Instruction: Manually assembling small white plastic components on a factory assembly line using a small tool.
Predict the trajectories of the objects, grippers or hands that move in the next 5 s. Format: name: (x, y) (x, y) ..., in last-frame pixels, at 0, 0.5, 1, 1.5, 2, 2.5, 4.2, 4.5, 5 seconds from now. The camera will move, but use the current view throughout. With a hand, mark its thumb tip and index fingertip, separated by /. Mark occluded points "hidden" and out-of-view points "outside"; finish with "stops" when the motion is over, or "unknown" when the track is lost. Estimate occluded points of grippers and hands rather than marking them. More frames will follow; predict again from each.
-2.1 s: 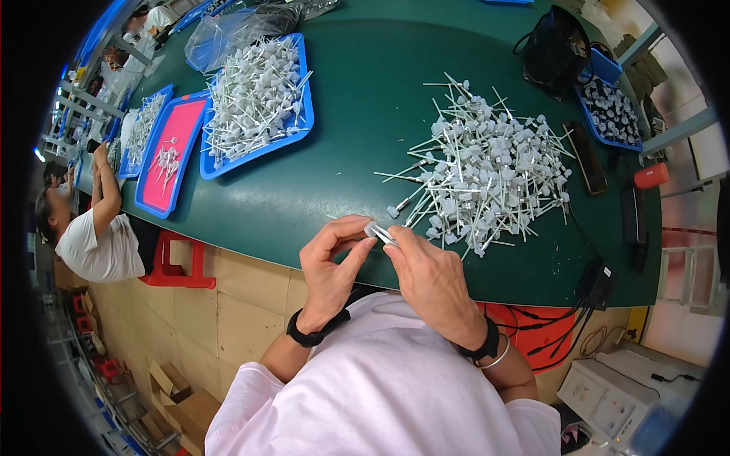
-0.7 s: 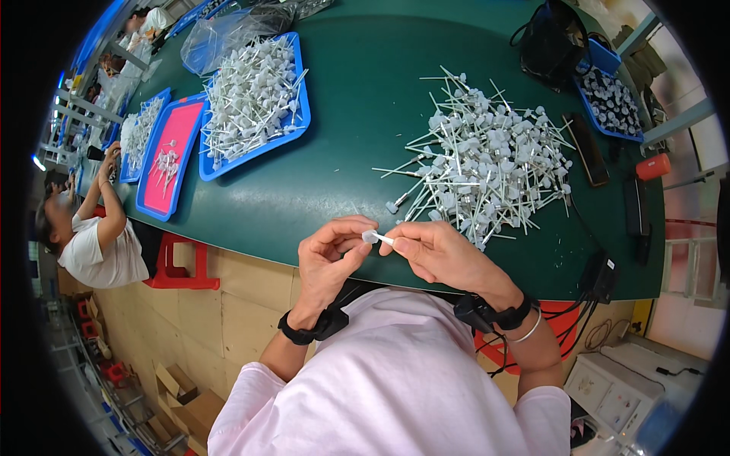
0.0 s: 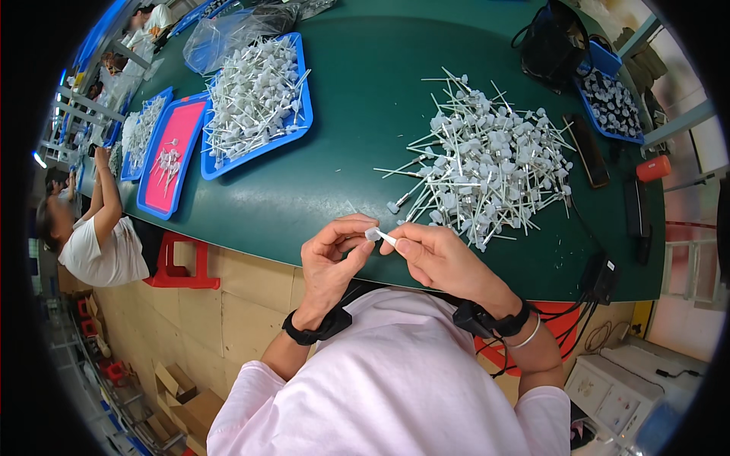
white-tipped tweezers: (392, 242) (394, 240) (396, 239) (396, 241) (397, 242) (398, 245) (398, 251) (414, 251) (409, 256)
right hand: (396, 241)/(387, 258) (400, 241)/(402, 252) (402, 238)/(399, 247) (420, 256)/(415, 245) (420, 254)/(415, 247) (406, 252)/(411, 243) (408, 252)/(419, 256) (419, 257)/(420, 254) (412, 264)/(409, 253)

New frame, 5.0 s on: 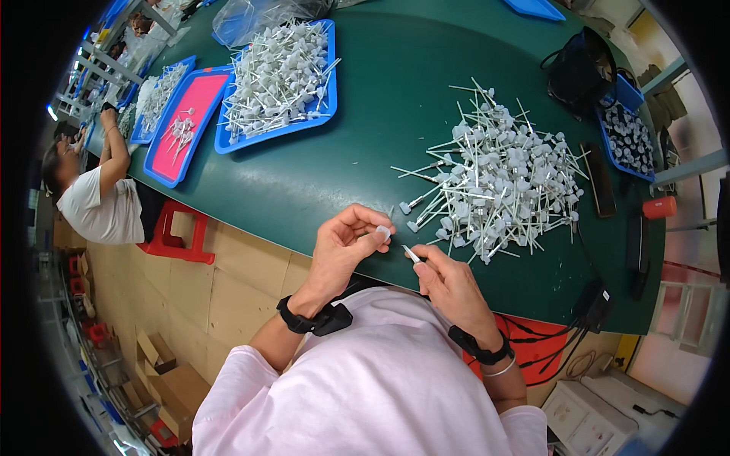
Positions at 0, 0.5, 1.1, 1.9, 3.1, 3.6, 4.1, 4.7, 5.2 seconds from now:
white-tipped tweezers: (414, 258) (413, 258) (423, 257) (445, 239) (407, 235) stops
white plastic component with square head and stem: hidden hidden hidden (394, 204) (393, 225) (392, 225) (393, 226) (394, 226) (392, 231)
left hand: (382, 232)/(385, 222) (371, 222)/(376, 214) (366, 146)/(375, 128) (384, 223)/(385, 207) (391, 238)/(395, 221) stops
right hand: (416, 266)/(414, 256) (419, 266)/(411, 257) (425, 267)/(418, 257) (441, 251)/(443, 234) (413, 249)/(412, 227) (412, 248)/(413, 227) (413, 248)/(414, 225) (416, 247)/(413, 225) (415, 243)/(407, 247)

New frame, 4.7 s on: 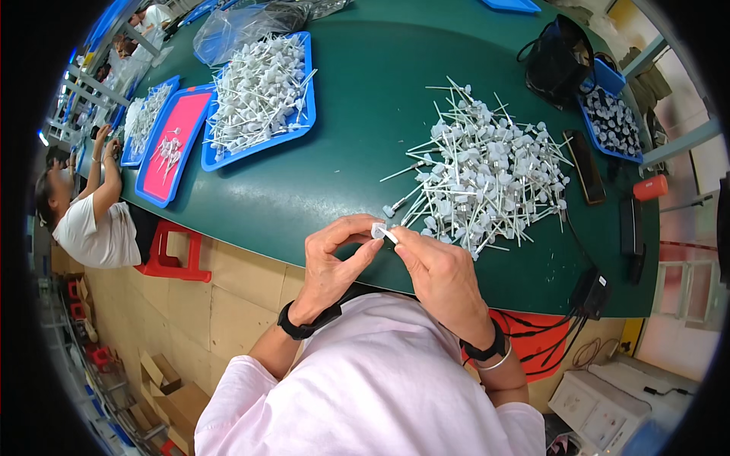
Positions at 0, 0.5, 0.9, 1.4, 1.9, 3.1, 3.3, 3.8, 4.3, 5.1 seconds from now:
white-tipped tweezers: (394, 238) (394, 242) (392, 244) (390, 247) (396, 242) (390, 238) (392, 240) (395, 247) (395, 249) (394, 257)
white plastic component with square head and stem: (378, 230) (377, 235) (374, 236) (374, 238) (372, 233) (372, 230) (372, 232) (373, 237) (374, 238) (372, 248)
left hand: (377, 243)/(380, 225) (375, 247)/(379, 228) (373, 248)/(378, 233) (372, 251)/(377, 232) (372, 246)/(373, 229) (370, 240)/(369, 224) (368, 243)/(368, 226) (375, 249)/(375, 231) (374, 251)/(376, 233) (369, 259)/(376, 240)
right hand: (400, 249)/(396, 228) (400, 245)/(392, 250) (399, 241)/(392, 264) (397, 249)/(394, 264) (401, 254)/(404, 241) (398, 251)/(399, 236) (398, 250)/(397, 238) (402, 250)/(389, 262) (401, 249)/(387, 264) (403, 255)/(389, 278)

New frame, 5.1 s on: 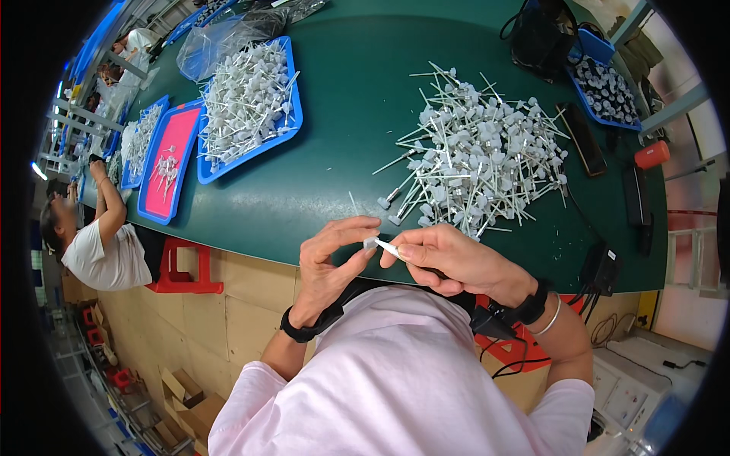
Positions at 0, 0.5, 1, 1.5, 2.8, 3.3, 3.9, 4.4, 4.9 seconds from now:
right hand: (400, 246)/(389, 270) (405, 250)/(403, 240) (402, 251)/(399, 232) (413, 255)/(401, 223) (416, 261)/(405, 227) (412, 262)/(406, 231) (418, 265)/(412, 235) (416, 264)/(412, 240) (426, 269)/(411, 236)

